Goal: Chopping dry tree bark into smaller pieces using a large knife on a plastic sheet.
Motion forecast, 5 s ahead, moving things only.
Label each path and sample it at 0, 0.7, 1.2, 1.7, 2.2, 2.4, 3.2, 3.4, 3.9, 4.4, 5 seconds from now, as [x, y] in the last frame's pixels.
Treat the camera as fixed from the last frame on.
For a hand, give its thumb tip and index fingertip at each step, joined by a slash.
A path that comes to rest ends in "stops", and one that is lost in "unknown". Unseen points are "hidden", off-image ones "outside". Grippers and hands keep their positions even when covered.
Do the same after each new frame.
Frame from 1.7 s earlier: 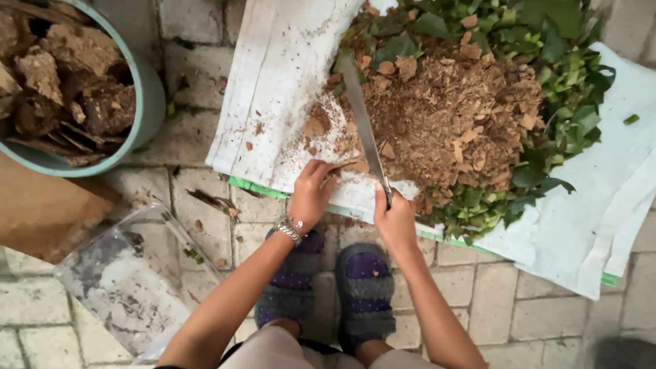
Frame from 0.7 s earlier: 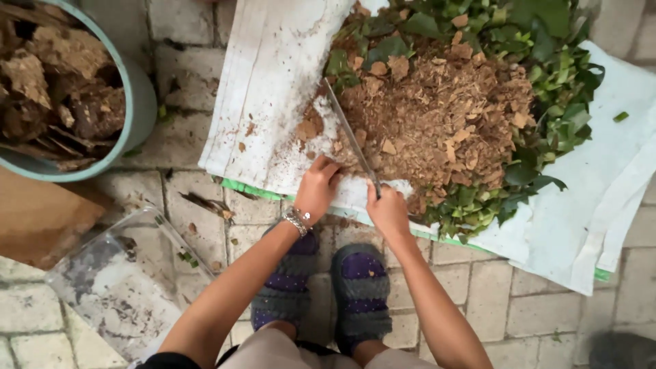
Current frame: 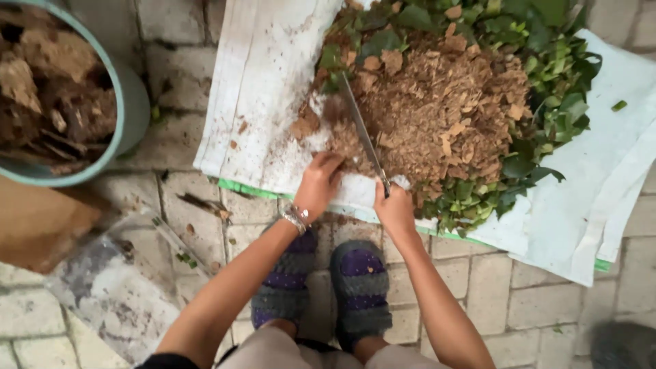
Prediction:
large knife with black handle: [365, 135] [418, 146] [413, 156] [410, 156] [413, 155] [410, 156] [416, 159] [421, 159] [435, 159] [382, 157] [392, 146]
thin brown bark piece: [346, 164] [370, 150] [355, 133] [354, 133] [354, 135] [353, 135] [356, 133] [355, 137] [413, 105] hidden hidden
left hand: [339, 172]/[344, 158] [376, 170]/[368, 164] [353, 135]/[357, 128] [364, 120]/[356, 139] [356, 131]/[359, 131] [356, 128]/[359, 132] [353, 130]/[352, 127] [352, 129]/[354, 122] [420, 101]/[419, 92] [340, 89]/[341, 71] [266, 124]/[272, 112]
right hand: [380, 181]/[385, 195] [415, 198]/[411, 225] [413, 207]/[409, 230] [413, 207]/[411, 230] [415, 205]/[412, 228] [414, 208]/[411, 229] [418, 210]/[415, 230] [421, 209]/[418, 229] [431, 210]/[426, 233] [402, 207]/[398, 222] [411, 195]/[410, 210]

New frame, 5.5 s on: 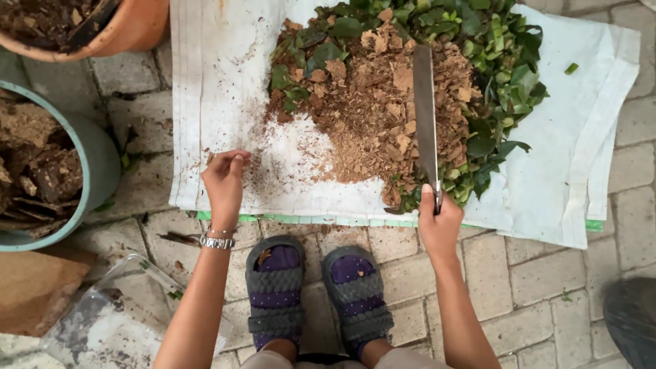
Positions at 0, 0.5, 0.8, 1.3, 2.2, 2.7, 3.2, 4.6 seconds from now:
large knife with black handle: [426, 128] [420, 192] [514, 262] [588, 365] [408, 132] [335, 124] [321, 132] [322, 173]
left hand: [238, 156]/[244, 153] [322, 183]/[322, 188] [416, 230]/[433, 218] [402, 222]/[388, 220] [267, 162]/[268, 158] [229, 173]/[230, 162] [226, 179]/[229, 169] [160, 185]/[149, 175]
right hand: [424, 188]/[425, 209] [423, 230]/[428, 241] [505, 313]/[503, 323] outside [419, 186]/[421, 198] [351, 167]/[358, 178] [342, 171]/[350, 181] [331, 207]/[341, 203]

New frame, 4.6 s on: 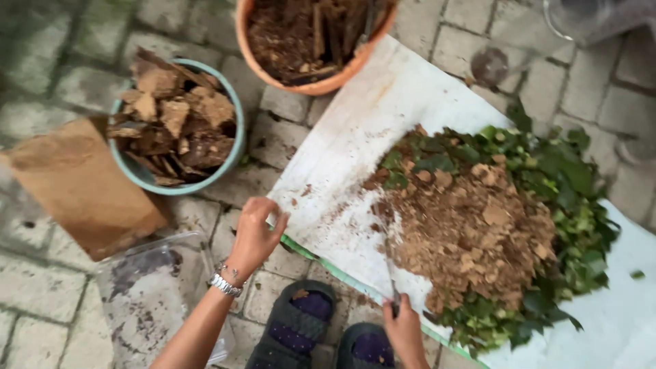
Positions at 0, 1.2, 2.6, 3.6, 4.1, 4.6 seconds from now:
large knife with black handle: [391, 266] [378, 246] [395, 251] [410, 249] [399, 241] [477, 257]
flat tan bark piece: [211, 106] [211, 106] [221, 113] [198, 84] [333, 193] [373, 215]
pile of chopped bark: [472, 234] [472, 234] [472, 234] [472, 234] [472, 234] [486, 228]
left hand: [285, 217]/[281, 205] [360, 183]/[383, 147] [220, 131]/[214, 99] [204, 101]/[199, 97] [343, 194]/[339, 178] [383, 220]/[387, 205]
right hand: [386, 301]/[395, 303] [378, 300]/[393, 295] [385, 299]/[390, 304] [402, 295]/[405, 301] [401, 287]/[406, 301] [467, 304]/[474, 323]

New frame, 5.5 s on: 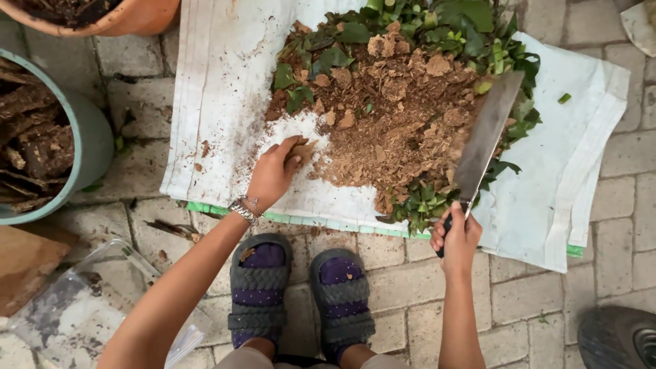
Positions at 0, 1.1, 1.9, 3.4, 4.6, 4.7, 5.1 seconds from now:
large knife with black handle: [478, 156] [404, 157] [396, 161] [409, 143] [329, 142] [321, 144] [320, 145]
flat tan bark piece: [302, 153] [279, 149] [290, 147] [322, 161] [290, 165] hidden hidden
pile of chopped bark: [405, 123] [414, 122] [419, 119] stops
left hand: [297, 157]/[299, 138] [270, 169]/[265, 141] [282, 166]/[278, 153] [307, 166]/[311, 160] [290, 173]/[291, 158] [275, 168]/[277, 156] [277, 163]/[268, 136]
right hand: [454, 205]/[446, 220] [413, 205]/[419, 217] [403, 210]/[401, 212] [400, 202]/[398, 206] [346, 193]/[350, 200] [340, 188]/[346, 195] [342, 190]/[351, 199]

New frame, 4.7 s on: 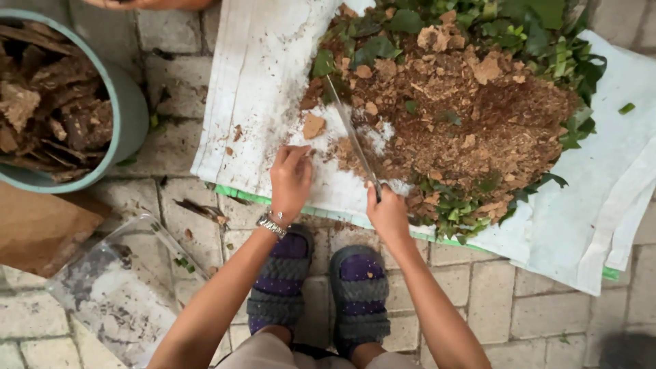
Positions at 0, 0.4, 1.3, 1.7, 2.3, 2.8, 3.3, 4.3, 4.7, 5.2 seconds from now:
large knife with black handle: [354, 138] [352, 139] [389, 132] [379, 141] [448, 197] [447, 198] [404, 184] [394, 188] [393, 192] [387, 188]
thick dark bark chunk: [88, 124] [88, 124] [88, 124] [88, 124] [88, 124] [88, 124] [88, 124] [88, 124] [85, 116] [41, 100]
pile of chopped bark: [466, 121] [466, 121] [466, 121] [466, 121] [451, 122] stops
left hand: [306, 161]/[309, 149] [309, 155]/[302, 127] [296, 169]/[304, 151] [311, 173]/[316, 152] [383, 166]/[396, 147] [374, 126]/[376, 121] [351, 110]/[364, 91] [79, 166]/[40, 91] [74, 149]/[49, 75] [38, 120]/outside
right hand: [370, 186]/[375, 193] [371, 188]/[379, 197] [396, 188]/[397, 204] [391, 192]/[395, 210] [432, 246]/[426, 265] [432, 245]/[427, 263] [407, 236]/[405, 254] [402, 232]/[404, 246] [399, 237]/[401, 250] [395, 234]/[398, 247]

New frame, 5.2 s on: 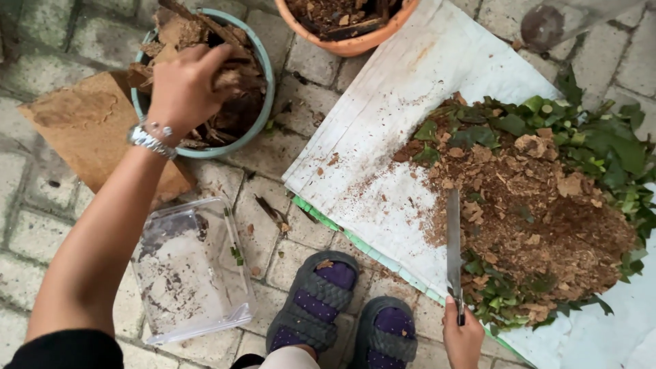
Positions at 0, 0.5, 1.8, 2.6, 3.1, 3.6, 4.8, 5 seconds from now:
large knife with black handle: [454, 254] [469, 255] [451, 218] [449, 201] [489, 183] [442, 205] [458, 191] [433, 200]
thick dark bark chunk: [234, 76] [403, 151] [430, 204] [426, 208] [426, 206] [419, 206] [411, 202] [409, 202]
left hand: [235, 90]/[230, 52] [408, 164]/[422, 130] [423, 216]/[440, 186] [418, 214]/[437, 191] [417, 214]/[429, 186] [411, 212]/[423, 186] [419, 206]/[409, 186] [418, 206]/[410, 195]
right hand: [450, 301]/[446, 315] [460, 302]/[453, 321] [443, 267]/[435, 281] [443, 251]/[439, 268] [468, 242]/[455, 259] [435, 252]/[431, 265] [445, 246]/[440, 256] [433, 245]/[434, 257]

